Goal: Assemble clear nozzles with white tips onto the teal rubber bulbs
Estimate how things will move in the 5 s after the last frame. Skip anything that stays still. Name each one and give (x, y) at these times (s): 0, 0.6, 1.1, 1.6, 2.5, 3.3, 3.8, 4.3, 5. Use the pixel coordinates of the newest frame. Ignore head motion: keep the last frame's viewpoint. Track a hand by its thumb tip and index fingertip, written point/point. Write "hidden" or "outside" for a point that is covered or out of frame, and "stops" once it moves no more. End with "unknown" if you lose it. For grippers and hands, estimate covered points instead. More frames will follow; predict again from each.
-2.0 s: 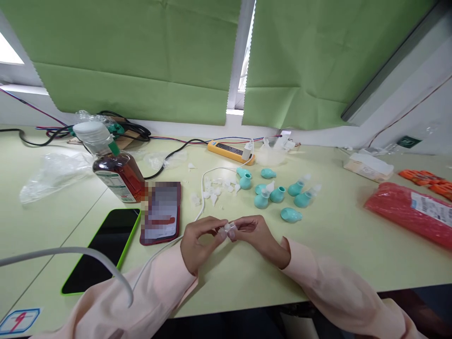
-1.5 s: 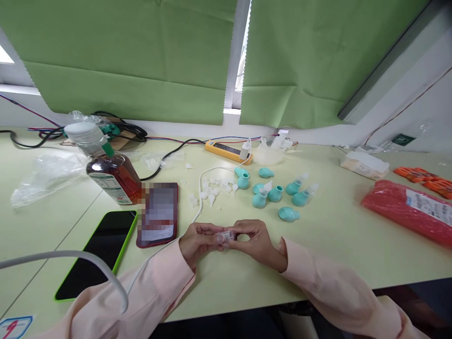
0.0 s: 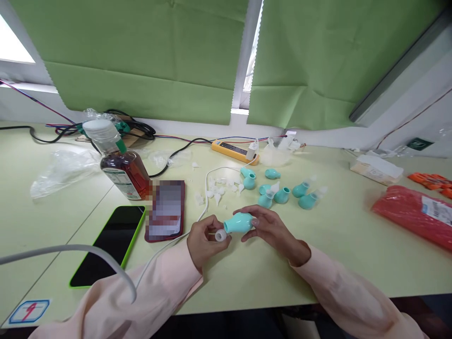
teal rubber bulb: (239, 223) (244, 229) (243, 229) (245, 226) (247, 233) (201, 237) (207, 237) (214, 239) (216, 245)
clear plastic nozzle: (220, 234) (223, 232) (225, 231) (229, 229) (228, 238) (200, 212) (214, 218) (225, 233) (227, 239)
white cone tip: hidden hidden hidden hidden hidden hidden (228, 203) (235, 232) (235, 238)
left hand: (233, 239)/(223, 235) (224, 234)/(227, 227) (224, 233)/(224, 226) (229, 234)/(230, 227) (232, 243)/(236, 237) (209, 209)/(207, 211) (222, 220)/(221, 218) (233, 240)/(231, 236) (233, 245)/(233, 237)
right hand: (253, 222)/(243, 213) (251, 243)/(247, 222) (246, 244)/(244, 220) (249, 235)/(243, 217) (253, 245)/(242, 225) (222, 194)/(216, 182) (233, 202)/(231, 202) (242, 237)/(233, 231) (241, 244)/(233, 241)

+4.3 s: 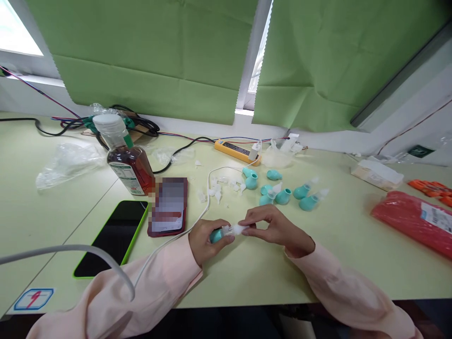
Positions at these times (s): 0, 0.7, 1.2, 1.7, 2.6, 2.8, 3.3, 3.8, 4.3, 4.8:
teal rubber bulb: (216, 235) (218, 242) (285, 233) (296, 210) stops
clear plastic nozzle: (227, 231) (229, 236) (297, 222) (305, 204) stops
clear plastic nozzle: hidden hidden hidden hidden hidden hidden (229, 196) (243, 217) (242, 221) (240, 222)
white cone tip: (237, 230) (237, 235) (304, 216) (311, 200) stops
left hand: (235, 238)/(233, 234) (235, 242)/(234, 235) (231, 236)/(236, 218) (225, 231)/(230, 223) (236, 232)/(235, 212) (235, 229)/(237, 212) (229, 222)/(233, 225) (236, 221)/(235, 216) (235, 220)/(238, 217) (235, 222)/(234, 220)
right hand: (244, 235)/(236, 229) (243, 241)/(236, 238) (302, 210)/(302, 213) (312, 194)/(317, 197) (224, 193)/(219, 193) (230, 194)/(221, 190) (228, 201)/(223, 196) (250, 215)/(250, 217) (248, 221)/(245, 214) (245, 225)/(244, 218)

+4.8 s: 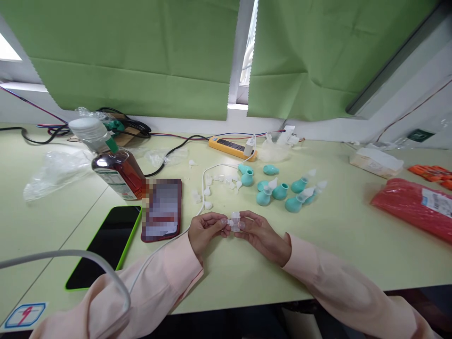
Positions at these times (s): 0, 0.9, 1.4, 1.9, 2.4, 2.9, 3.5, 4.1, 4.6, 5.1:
teal rubber bulb: (280, 191) (280, 191) (280, 191) (280, 191) (280, 193) (277, 193) (286, 171) (237, 225) (244, 223) (250, 222)
clear plastic nozzle: (235, 222) (233, 226) (235, 228) (229, 223) (230, 226) (230, 226) (230, 225) (224, 219) (227, 219) (227, 222)
left hand: (229, 222)/(229, 220) (229, 224)/(223, 230) (232, 225)/(236, 227) (232, 221)/(235, 221) (229, 222)/(236, 213) (230, 221)/(236, 214) (229, 220)/(235, 216) (223, 214)/(225, 212) (224, 214)/(225, 214) (233, 228)/(232, 221)
right hand: (240, 225)/(239, 217) (237, 229)/(235, 221) (239, 231)/(236, 219) (267, 204)/(269, 198) (283, 191)/(279, 187) (288, 193)/(281, 194) (297, 181)/(293, 173) (240, 229)/(238, 206) (242, 231)/(239, 218) (246, 231)/(241, 219)

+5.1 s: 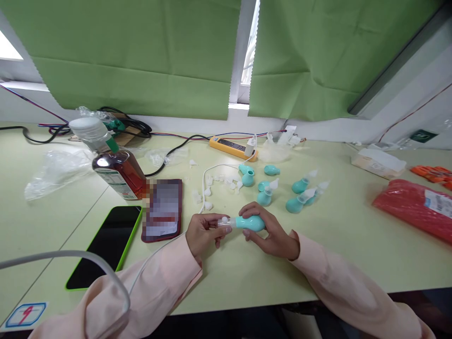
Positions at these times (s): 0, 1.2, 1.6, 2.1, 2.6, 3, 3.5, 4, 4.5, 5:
teal rubber bulb: (251, 223) (247, 227) (250, 226) (243, 239) (216, 247) (213, 234) (216, 240) (217, 242) (218, 244) (278, 227)
clear plastic nozzle: (227, 223) (227, 229) (229, 230) (227, 231) (225, 226) (228, 224) (233, 235) (234, 237) (233, 240) (289, 217)
white cone tip: hidden hidden hidden hidden hidden (237, 215) (243, 231) (243, 234) (242, 236) (295, 210)
left hand: (234, 229)/(232, 222) (235, 236)/(236, 228) (234, 238)/(238, 226) (231, 240)/(234, 230) (227, 235)/(230, 229) (229, 232)/(227, 225) (230, 241)/(235, 231) (231, 244)/(236, 234) (232, 246)/(236, 235) (235, 249)/(241, 226)
right hand: (247, 233)/(242, 220) (244, 236)/(232, 222) (244, 233)/(238, 223) (243, 225)/(229, 227) (214, 196)/(206, 189) (237, 221)/(234, 212) (248, 240)/(241, 229) (247, 243)/(240, 231) (245, 245)/(239, 234) (294, 204)/(297, 215)

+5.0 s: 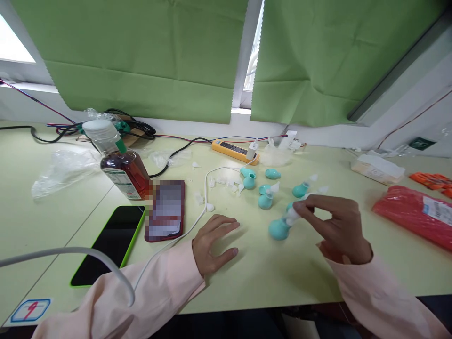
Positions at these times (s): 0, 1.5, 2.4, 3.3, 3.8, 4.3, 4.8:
teal rubber bulb: (279, 229) (282, 210) stops
clear plastic nozzle: (290, 218) (290, 202) stops
clear plastic nozzle: hidden (221, 213) (203, 199) (227, 223) (226, 226) stops
white cone tip: (295, 212) (294, 197) stops
left hand: (237, 249)/(243, 226) (222, 216)/(221, 202) (207, 204)/(201, 190) (228, 225)/(228, 211) (228, 224)/(228, 214) stops
right hand: (294, 206)/(298, 217) (228, 208)/(222, 204) (205, 216)/(207, 212) (237, 222)/(233, 217) (235, 223)/(231, 220) (237, 227)/(228, 217) (237, 229)/(226, 218)

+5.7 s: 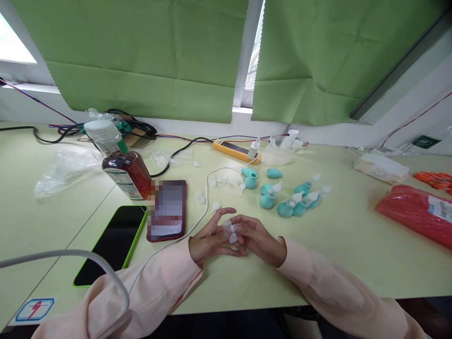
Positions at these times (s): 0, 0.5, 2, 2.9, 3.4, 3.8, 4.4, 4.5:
teal rubber bulb: (251, 182) (251, 182) (250, 179) (251, 217) (242, 245) (236, 249) stops
clear plastic nozzle: (232, 232) (215, 218) (220, 217) (225, 220) (224, 241) (222, 239) (224, 243) (224, 242)
left hand: (235, 234)/(236, 214) (220, 218)/(218, 208) (227, 222)/(227, 212) (219, 213)/(228, 224) (223, 227)/(222, 244) (224, 230)/(220, 242) (227, 229)/(217, 251) (227, 232)/(217, 253)
right hand: (235, 226)/(231, 225) (240, 200)/(231, 194) (254, 186)/(247, 178) (243, 223)/(241, 217) (234, 245)/(238, 250) (228, 255)/(232, 245) (226, 259)/(232, 249) (227, 259)/(229, 251)

